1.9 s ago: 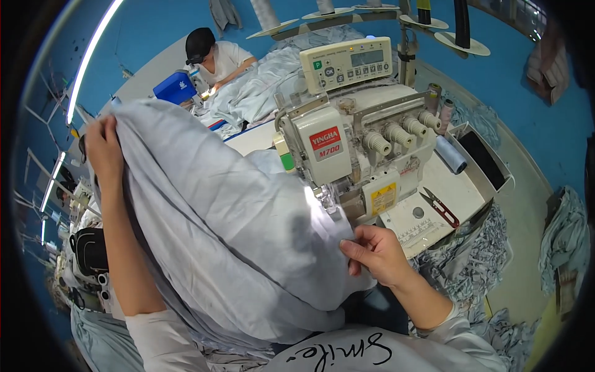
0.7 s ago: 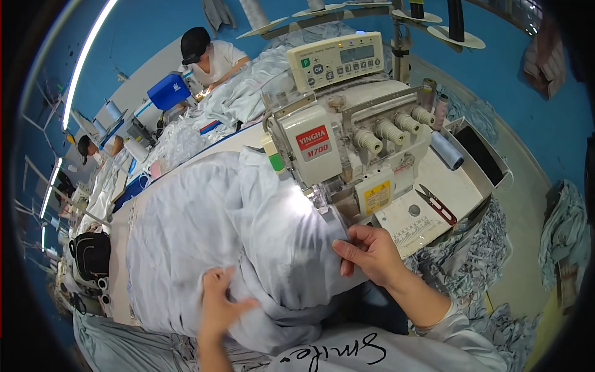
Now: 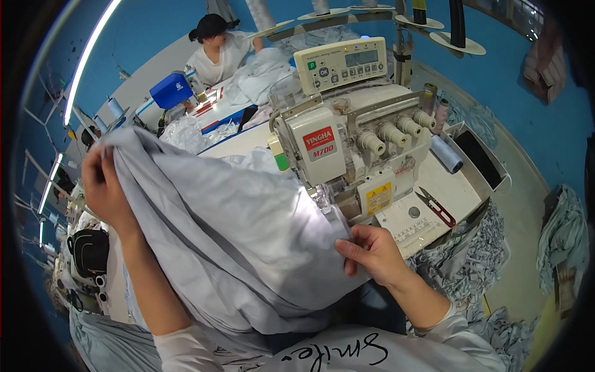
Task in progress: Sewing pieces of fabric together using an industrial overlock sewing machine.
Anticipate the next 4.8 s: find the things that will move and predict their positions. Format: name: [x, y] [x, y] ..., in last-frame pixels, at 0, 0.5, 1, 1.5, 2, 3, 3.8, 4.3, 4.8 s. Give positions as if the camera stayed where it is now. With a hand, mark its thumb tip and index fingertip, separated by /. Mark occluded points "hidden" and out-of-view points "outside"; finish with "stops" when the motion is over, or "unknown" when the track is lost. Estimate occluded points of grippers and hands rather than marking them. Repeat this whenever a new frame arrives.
large pale grey fabric cover with ties: [237, 237] [243, 242] [238, 242] [223, 210] [243, 239] [261, 249] [217, 203] [210, 210] [249, 238]
left hand: [106, 152]/[106, 147] [233, 281]/[224, 261] [127, 178]/[120, 168] [106, 70]/[96, 66] [233, 283]/[225, 273] [142, 131]/[140, 131] [95, 50]/[92, 52] [79, 97]/[74, 104] [196, 154]/[189, 139]
right hand: [338, 246]/[342, 251] [335, 247]/[341, 254] [337, 245]/[343, 252] [339, 245]/[346, 251] [335, 246]/[342, 255] [339, 244]/[340, 250] [336, 246]/[340, 250] [337, 246]/[342, 250] [350, 254]/[349, 252]

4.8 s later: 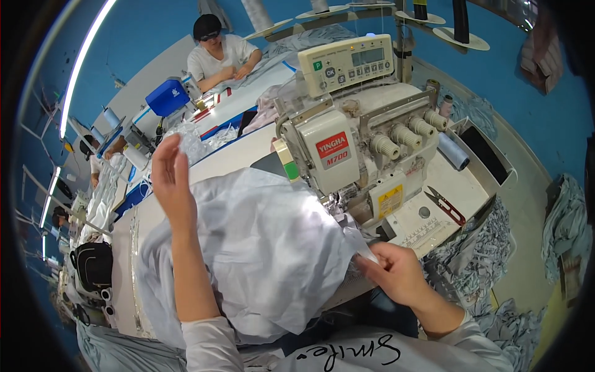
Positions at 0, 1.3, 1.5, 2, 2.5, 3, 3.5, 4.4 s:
large pale grey fabric cover with ties: [256, 251] [249, 244] [249, 244] [240, 248] [245, 288] [232, 287] [244, 287] [276, 288]
left hand: [193, 165]/[184, 149] [326, 272]/[340, 255] [324, 271]/[338, 252] [313, 258]/[330, 237] [285, 228]/[287, 211] [303, 265]/[308, 254] [313, 259]/[330, 243] [292, 220]/[307, 200]
right hand: [362, 262]/[361, 259] [369, 255]/[358, 246] [368, 253]/[354, 243] [360, 250]/[350, 236] [310, 322]/[322, 317] [371, 314]/[373, 310] [355, 276]/[357, 282] [353, 255]/[359, 264]

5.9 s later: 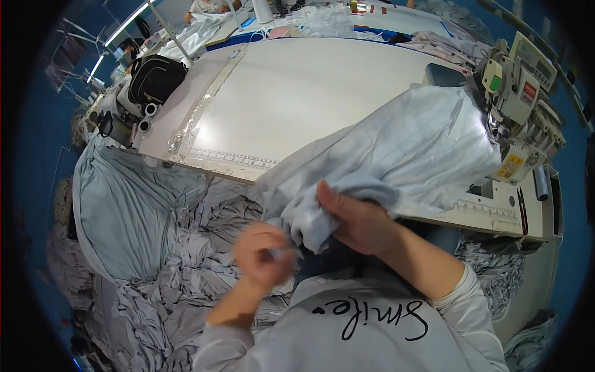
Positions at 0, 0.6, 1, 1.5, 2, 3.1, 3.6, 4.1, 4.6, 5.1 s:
large pale grey fabric cover with ties: [395, 158] [405, 179] [399, 190] [388, 191] [286, 130] [298, 158] [350, 283] [440, 257] [396, 201] [394, 191]
left hand: [290, 236]/[278, 233] [289, 220]/[288, 221] [289, 222]/[286, 224] [288, 258]/[282, 251] [186, 200]/[174, 188] [281, 251]/[273, 249] unknown
right hand: [322, 185]/[305, 215] [311, 241]/[317, 224] [293, 230]/[294, 223] [290, 247]/[289, 246] unknown

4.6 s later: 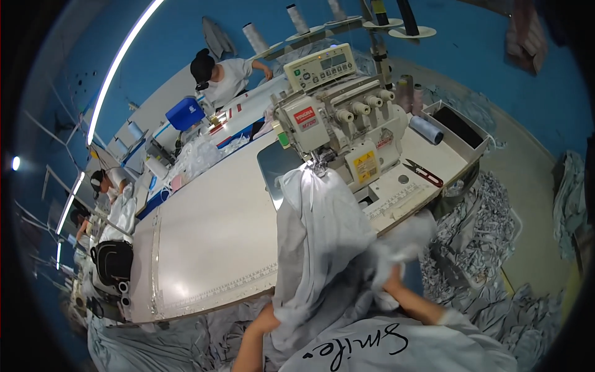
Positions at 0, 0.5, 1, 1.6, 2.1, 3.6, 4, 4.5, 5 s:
large pale grey fabric cover with ties: [325, 256] [301, 258] [288, 242] [271, 229] [261, 208] [268, 219] [255, 208] [272, 220] [249, 190]
left hand: [292, 316]/[291, 299] [241, 314]/[244, 303] [215, 280]/[227, 271] [187, 236]/[205, 230] [158, 164]/[174, 161] [181, 221]/[182, 221] [155, 140]/[154, 141] [191, 214]/[188, 201] [154, 112]/[154, 99]
right hand: [376, 273]/[380, 262] [367, 285]/[362, 282] [335, 206]/[338, 214] [335, 203]/[339, 210] [334, 203]/[341, 211] [335, 204]/[338, 208] stops

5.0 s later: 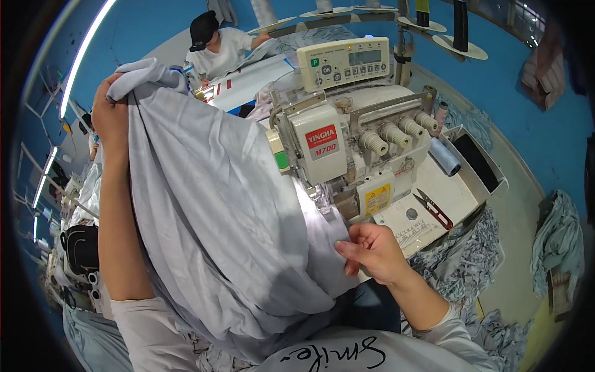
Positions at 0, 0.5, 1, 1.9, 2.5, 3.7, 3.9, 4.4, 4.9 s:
large pale grey fabric cover with ties: [228, 219] [251, 223] [249, 243] [252, 251] [235, 223] [243, 239] [239, 234] [229, 223] [217, 231]
left hand: [119, 92]/[119, 74] [184, 187]/[167, 155] [140, 212]/[139, 200] [141, 189]/[137, 178] [116, 80]/[114, 74] [203, 226]/[196, 221] [165, 170]/[160, 167] [168, 124]/[162, 118] [311, 252]/[328, 242]

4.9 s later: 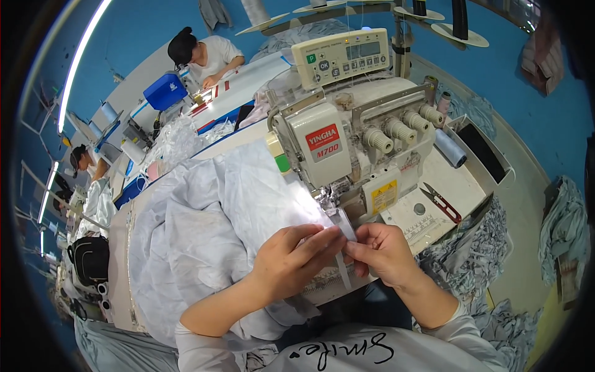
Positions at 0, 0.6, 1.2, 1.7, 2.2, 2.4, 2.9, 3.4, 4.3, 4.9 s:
large pale grey fabric cover with ties: [223, 237] [227, 232] [209, 241] [211, 269] [213, 262] [222, 262] [229, 263] [232, 265] [255, 261] [250, 269]
left hand: [319, 253]/[337, 243] [318, 261]/[333, 251] [293, 212]/[297, 207] [271, 230]/[291, 218] [281, 256]/[297, 247] [300, 263]/[317, 252] [308, 245]/[326, 227] [297, 245]/[316, 226] [252, 155]/[254, 151] [250, 152]/[248, 145]
right hand: [348, 244]/[350, 246] [353, 250]/[351, 233] [293, 304]/[294, 290] [385, 309]/[388, 300] [357, 332]/[356, 325] [370, 305]/[370, 294] [349, 257]/[352, 265] [349, 253]/[350, 261] [346, 254]/[351, 262] [269, 353]/[262, 338]

